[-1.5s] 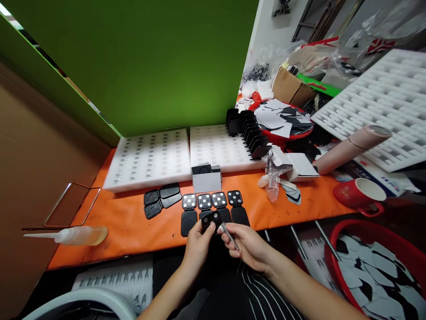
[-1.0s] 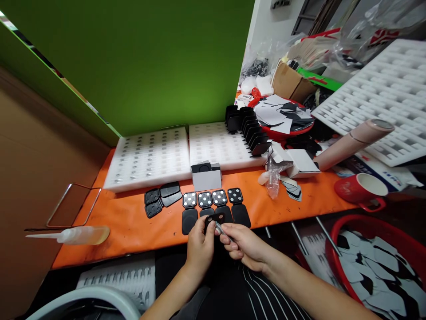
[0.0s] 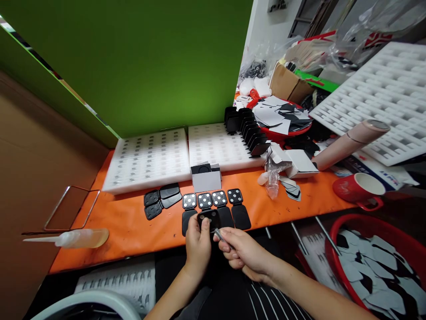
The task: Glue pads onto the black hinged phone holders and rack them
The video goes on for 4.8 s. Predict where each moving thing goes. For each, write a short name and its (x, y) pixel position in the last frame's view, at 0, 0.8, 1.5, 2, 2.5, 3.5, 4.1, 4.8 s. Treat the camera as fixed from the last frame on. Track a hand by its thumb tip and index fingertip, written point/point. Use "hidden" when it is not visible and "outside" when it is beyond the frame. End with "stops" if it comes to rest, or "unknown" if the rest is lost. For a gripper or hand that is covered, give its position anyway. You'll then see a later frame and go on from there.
black hinged phone holder: (209, 223) (228, 224) (254, 204) stops
black hinged phone holder: (160, 195) (160, 195) (160, 195) (160, 195) (160, 195) (194, 214) (204, 212) (193, 229)
silver rod of stacked magnets: (220, 235) (244, 227) (262, 204) (291, 187) (305, 180) (224, 212) (230, 217) (230, 210)
crumpled clear plastic bag: (272, 180) (272, 180) (272, 180) (281, 177) (282, 172) (277, 176) stops
left hand: (207, 220)/(207, 220) (225, 226)/(226, 222) (260, 235)/(257, 210) (257, 233)/(256, 210) (253, 233)/(254, 212) (179, 216)/(192, 200) (205, 220)/(203, 204) (206, 226)/(209, 214)
right hand: (219, 228)/(217, 238) (240, 217)/(241, 228) (257, 204)/(259, 206) (282, 181)/(281, 183) (296, 175)/(298, 179) (215, 215)/(215, 211) (222, 218)/(225, 223) (227, 209)/(223, 214)

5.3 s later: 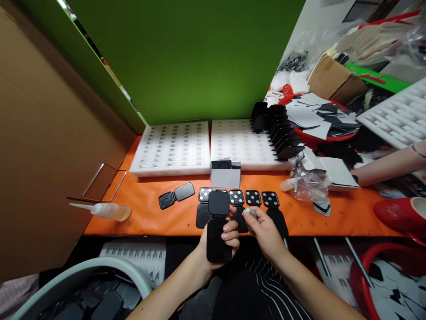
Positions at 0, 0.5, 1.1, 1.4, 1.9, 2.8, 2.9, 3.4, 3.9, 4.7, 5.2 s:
black hinged phone holder: (176, 196) (176, 196) (176, 196) (186, 206) (218, 213) (226, 217) (226, 217) (248, 225) (248, 224) (238, 220) (230, 224)
silver rod of stacked magnets: (251, 212) (285, 207) (326, 199) (255, 216) (250, 207) (254, 216) (254, 214) (266, 207) (265, 205) (253, 210) (234, 222)
left hand: (228, 220)/(232, 213) (200, 199)/(202, 192) (176, 205)/(166, 194) (190, 211)/(189, 208) (209, 212)/(207, 202) (210, 200)/(238, 214) (214, 200)/(237, 213) (245, 231)/(243, 208) (246, 230)/(242, 208) (247, 234)/(240, 210) (235, 238)/(238, 220)

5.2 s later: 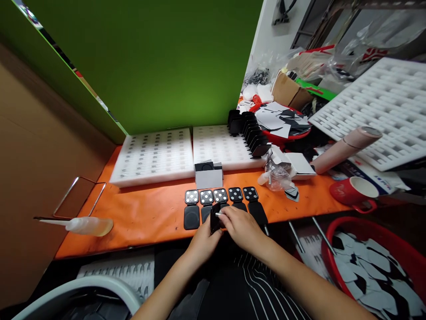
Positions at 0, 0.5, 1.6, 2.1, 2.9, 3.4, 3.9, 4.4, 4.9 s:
black hinged phone holder: (216, 219) (222, 215) (217, 220) (216, 222) (214, 227) (207, 216) (213, 232) (165, 212) (165, 214)
silver rod of stacked magnets: (219, 215) hidden hidden hidden hidden (219, 225) (222, 229) (265, 232) (286, 241)
right hand: (222, 215)/(221, 218) (215, 226)/(218, 225) (219, 208)/(218, 218) (215, 211)/(219, 222) (217, 211)/(222, 222) (212, 214)/(213, 225) (218, 217)/(223, 229) (263, 231)/(260, 240) (280, 238)/(280, 242)

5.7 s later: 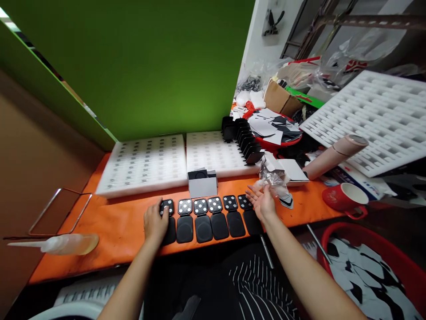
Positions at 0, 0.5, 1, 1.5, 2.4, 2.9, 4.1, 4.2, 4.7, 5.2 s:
small white glue bottle: (258, 187) (255, 187) (260, 191) (260, 190) (260, 191) (262, 196) (243, 193) (242, 191) (229, 193) (227, 193)
left hand: (167, 206)/(162, 197) (233, 237)/(236, 220) (250, 243)/(253, 223) (250, 242)/(253, 223) (250, 242)/(252, 223) (250, 241)/(252, 223) (249, 243)/(251, 224) (249, 243)/(251, 224) (234, 240)/(236, 226) (224, 238)/(228, 226)
right hand: (268, 184)/(259, 183) (252, 183)/(254, 184) (257, 185)/(255, 190) (257, 185)/(254, 190) (256, 185)/(254, 189) (259, 190)/(256, 194) (238, 188)/(238, 192) (237, 186)/(237, 190) (225, 189)/(225, 193) (220, 189)/(222, 192)

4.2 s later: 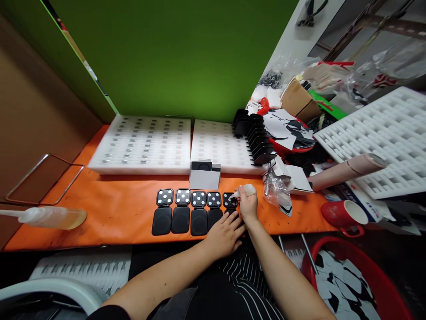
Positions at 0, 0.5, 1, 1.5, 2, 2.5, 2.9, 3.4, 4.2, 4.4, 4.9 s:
small white glue bottle: (245, 191) (232, 192) (228, 191) (220, 188) (210, 186) (198, 186) (193, 185) (183, 182) (169, 181) (191, 182) (248, 176)
left hand: (243, 244)/(248, 225) (230, 240)/(234, 226) (219, 236)/(225, 225) (219, 236)/(224, 225) (218, 236)/(224, 225) (206, 235)/(211, 228) (196, 231)/(203, 227) (195, 230)/(203, 225) (189, 232)/(194, 222) (187, 230)/(193, 222) (192, 224)/(196, 220)
right hand: (241, 186)/(239, 190) (229, 186)/(227, 191) (223, 185)/(224, 189) (216, 183)/(215, 188) (205, 183)/(206, 187) (193, 182)/(195, 185) (187, 182)/(190, 183) (178, 179)/(182, 181) (162, 181)/(166, 181) (193, 176)/(191, 179) (248, 170)/(247, 172)

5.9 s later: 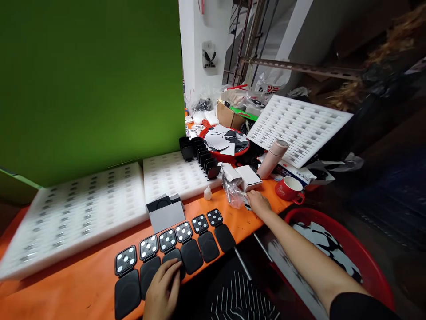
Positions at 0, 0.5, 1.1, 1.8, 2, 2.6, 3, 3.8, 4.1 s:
black pad with pale backing: hidden hidden hidden hidden (267, 174) (261, 178) (257, 181) (242, 210) (244, 212)
right hand: (245, 196)/(245, 198) (271, 190)/(271, 186) (248, 186)/(261, 178) unknown

